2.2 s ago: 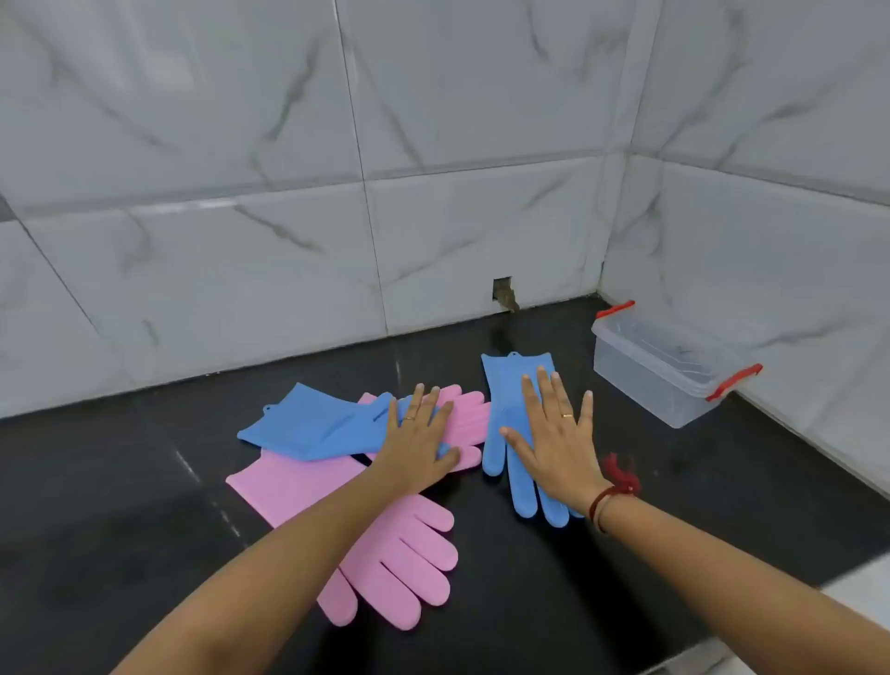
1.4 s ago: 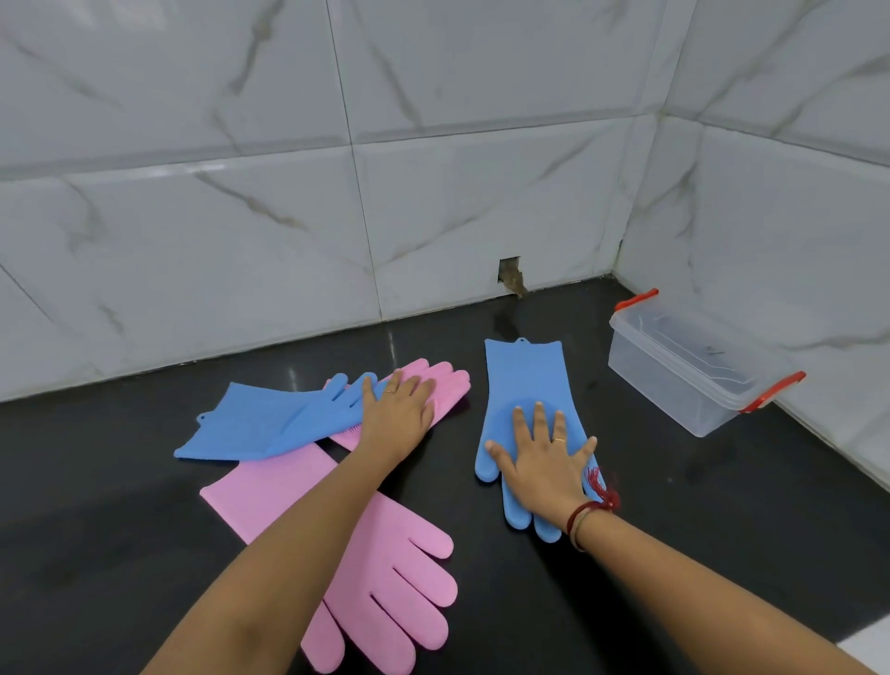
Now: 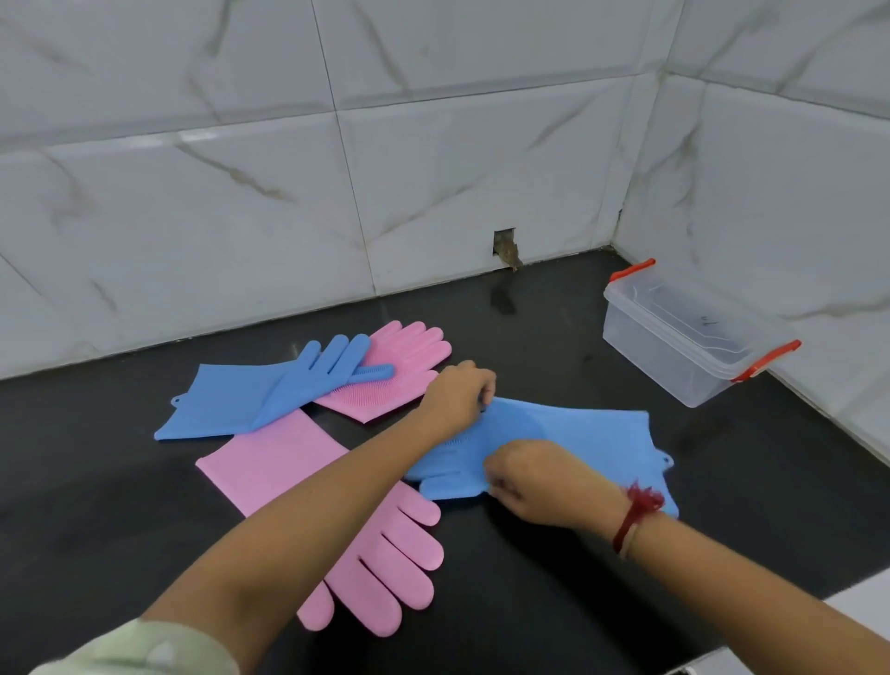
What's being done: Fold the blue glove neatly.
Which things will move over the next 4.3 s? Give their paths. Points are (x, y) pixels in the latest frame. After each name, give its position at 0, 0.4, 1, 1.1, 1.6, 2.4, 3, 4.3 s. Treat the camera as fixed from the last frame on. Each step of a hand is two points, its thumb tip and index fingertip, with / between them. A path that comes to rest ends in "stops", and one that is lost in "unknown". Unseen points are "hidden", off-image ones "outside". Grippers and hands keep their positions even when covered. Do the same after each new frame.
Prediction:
blue rubber glove: (549, 438) (542, 491) (496, 555) (496, 555) (496, 555) (496, 555) (496, 555) hidden
blue rubber glove: (271, 390) (271, 390) (271, 390) (242, 393) (317, 350) (580, 508) (530, 502) (514, 489)
left hand: (467, 401)/(485, 405) (512, 407)/(525, 415) (365, 364)/(322, 328) (333, 379)/(277, 347) (294, 352)/(298, 343) (508, 407)/(517, 403) (477, 432)/(480, 428) (465, 447)/(442, 381)
right hand: (490, 482)/(504, 484) (461, 464)/(476, 477) (471, 438)/(470, 431) (465, 431)/(464, 420) (442, 452)/(436, 432) (561, 419)/(540, 417) (516, 443)/(509, 434) (555, 494)/(553, 441)

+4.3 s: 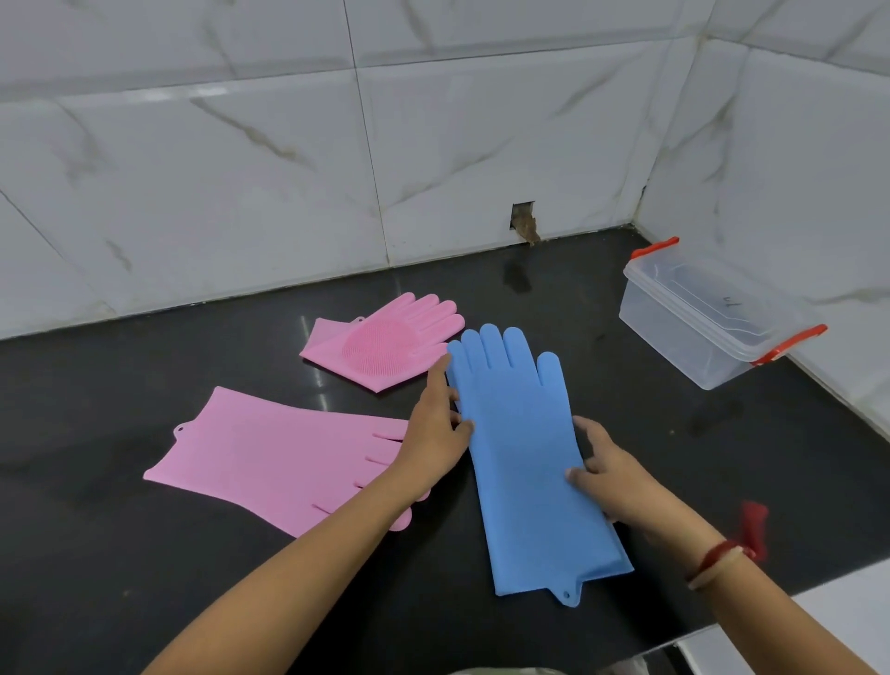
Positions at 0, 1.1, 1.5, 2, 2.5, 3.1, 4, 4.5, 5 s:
blue rubber glove: (526, 459) (526, 455) (518, 418) (513, 437) (511, 422) (513, 418) (496, 436) (474, 412) (462, 417)
left hand: (475, 419)/(455, 352) (501, 557)/(518, 507) (518, 487)/(486, 410) (456, 467)/(449, 427) (521, 538)/(527, 473) (507, 476)/(506, 426) (476, 426)/(447, 414) (539, 493)/(517, 414) (544, 481)/(506, 393)
right hand: (565, 468)/(564, 416) (617, 512)/(588, 502) (577, 423)/(594, 452) (577, 444)/(584, 427) (531, 500)/(515, 454) (541, 502)/(532, 429) (541, 402)/(549, 396) (527, 427)/(506, 400) (512, 432)/(499, 396)

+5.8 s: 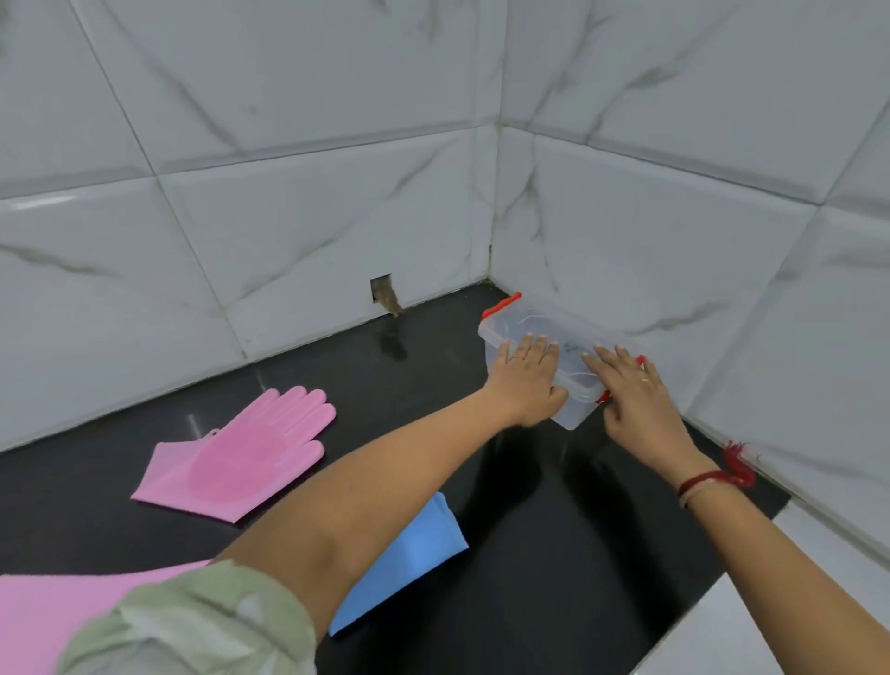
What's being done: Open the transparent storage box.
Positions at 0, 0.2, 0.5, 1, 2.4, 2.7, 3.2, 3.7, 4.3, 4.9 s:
transparent box lid: (559, 345) (561, 346) (570, 360) (576, 364) (564, 372) (565, 374) (569, 379) (568, 372) (663, 411) (666, 485)
transparent storage box with red latches: (556, 379) (556, 379) (567, 392) (573, 396) (554, 399) (556, 402) (558, 404) (554, 402) (554, 384) (542, 378)
left hand: (557, 379)/(553, 338) (562, 382)/(559, 340) (565, 403)/(573, 354) (563, 416)/(580, 359) (500, 340)/(502, 347) (505, 341)/(503, 345) (501, 346)/(501, 342) (494, 343)/(497, 338) (487, 341)/(456, 344) (498, 362)/(466, 338)
right hand: (618, 402)/(589, 353) (618, 399)/(597, 368) (627, 418)/(627, 404) (610, 419)/(636, 415) (568, 360)/(569, 340) (556, 318)/(530, 306) (530, 323)/(500, 327) (533, 306)/(499, 308) (756, 380)/(739, 362) (781, 587)/(736, 550)

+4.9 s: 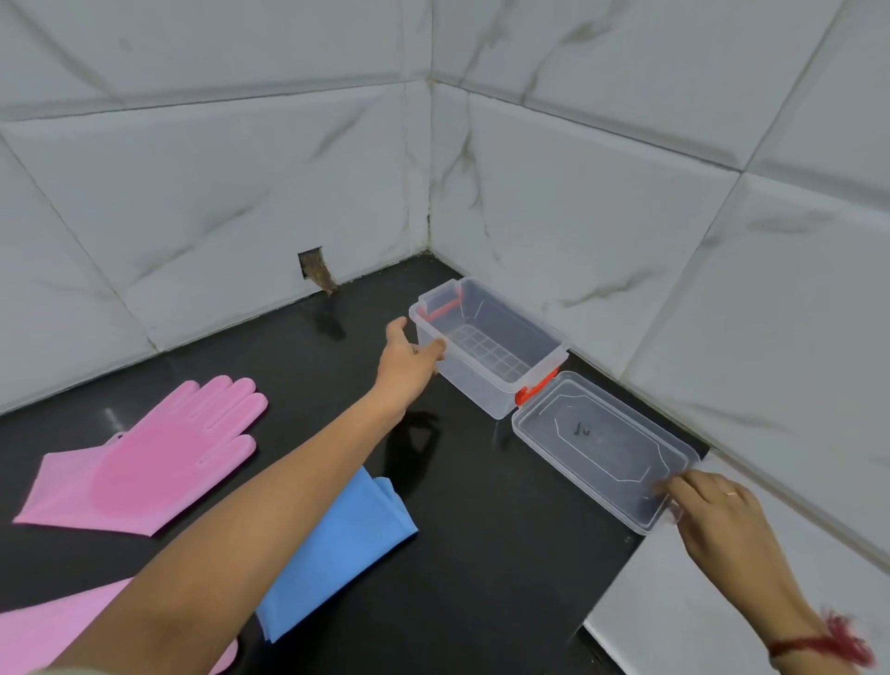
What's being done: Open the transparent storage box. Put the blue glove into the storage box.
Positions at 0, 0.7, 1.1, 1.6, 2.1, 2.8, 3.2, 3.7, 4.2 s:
blue rubber glove: (338, 546) (333, 512) (328, 525) (344, 578) (336, 567) (356, 563) (439, 364) (488, 317) (480, 349)
transparent box lid: (605, 448) (586, 447) stops
left hand: (441, 337)/(408, 314) (345, 612)/(332, 538) (327, 575)/(332, 518) (361, 635)/(351, 557) (220, 549)/(288, 589) (331, 529)/(332, 506) (422, 318)/(422, 317) (482, 275)/(474, 278) (474, 319)/(466, 310)
right hand: (703, 530)/(666, 501) (426, 575)/(412, 543) (409, 491)/(360, 564) (346, 560)/(348, 557) (363, 549)/(358, 542) (375, 563)/(376, 508) (466, 359)/(472, 338) (516, 312)/(518, 301) (511, 340)/(507, 333)

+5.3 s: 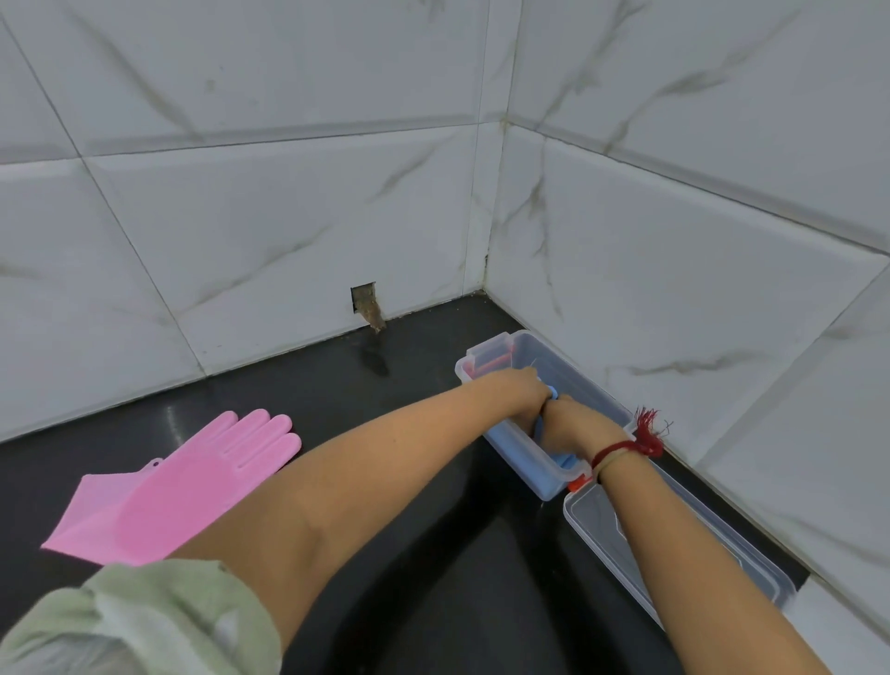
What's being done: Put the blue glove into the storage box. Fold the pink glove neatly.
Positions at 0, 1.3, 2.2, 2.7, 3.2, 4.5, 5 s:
pink rubber glove: (174, 497) (178, 515) (272, 580) (304, 619) outside stops
pink rubber glove: outside outside outside outside outside outside (287, 665)
left hand: (537, 422)/(551, 395) (188, 515)/(152, 488) (241, 499)/(245, 463) (276, 587)/(258, 538) outside/(146, 604) (262, 565)/(262, 551) (255, 533)/(249, 521)
right hand: (545, 436)/(547, 420) (235, 522)/(254, 468) (311, 471)/(307, 424) (375, 584)/(377, 490) outside/(241, 645) (330, 553)/(321, 534) (336, 495)/(335, 480)

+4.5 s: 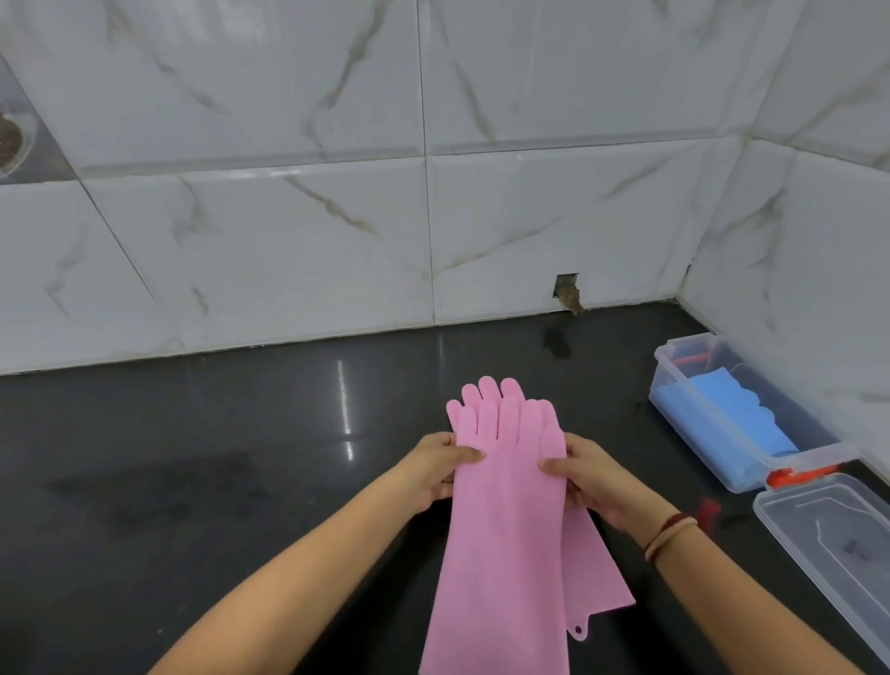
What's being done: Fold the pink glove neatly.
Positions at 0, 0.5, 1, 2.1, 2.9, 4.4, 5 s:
pink rubber glove: (506, 529) (526, 494) (532, 474) (532, 488) (532, 502) (514, 468) (510, 442)
left hand: (486, 453)/(482, 447) (478, 434)/(471, 426) (473, 434)/(472, 419) (476, 469)/(449, 437) (497, 569)/(521, 524) (460, 480)/(433, 515) (535, 527)/(529, 470)
right hand: (536, 462)/(529, 446) (538, 426)/(540, 414) (546, 397)/(534, 397) (569, 448)/(572, 411) (613, 541)/(557, 514) (566, 473)/(581, 475) (507, 477)/(496, 449)

